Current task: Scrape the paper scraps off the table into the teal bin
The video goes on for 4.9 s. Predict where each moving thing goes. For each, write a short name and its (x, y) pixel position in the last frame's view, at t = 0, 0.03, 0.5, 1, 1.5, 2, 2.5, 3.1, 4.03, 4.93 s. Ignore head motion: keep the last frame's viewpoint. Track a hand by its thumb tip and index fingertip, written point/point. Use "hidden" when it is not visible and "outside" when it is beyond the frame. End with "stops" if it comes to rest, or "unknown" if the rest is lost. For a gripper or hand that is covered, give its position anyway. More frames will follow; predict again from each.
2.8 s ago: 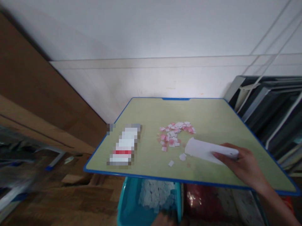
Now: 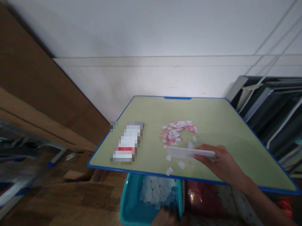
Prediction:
white plastic scraper: (191, 153) (191, 153) (193, 158) (215, 167) (215, 170) (215, 172) (210, 173) (207, 173) (195, 172) (226, 161)
small white paper scrap: (182, 165) (182, 165) (182, 165) (182, 165) (182, 165) (182, 165) (181, 160) (170, 168) hidden hidden
right hand: (194, 157)/(192, 161) (195, 157)/(193, 162) (197, 162)/(194, 166) (220, 169)/(218, 171) (220, 172)/(216, 173) (218, 176)/(213, 176) (214, 176)/(205, 174) (208, 178)/(200, 177) (200, 172)/(193, 172) (225, 165)/(221, 164)

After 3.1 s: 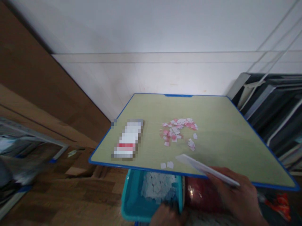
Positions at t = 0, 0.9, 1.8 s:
white plastic scraper: (207, 169) (195, 168) (226, 158)
right hand: (208, 174)/(200, 173) (200, 168)/(193, 168) (225, 161)/(221, 161)

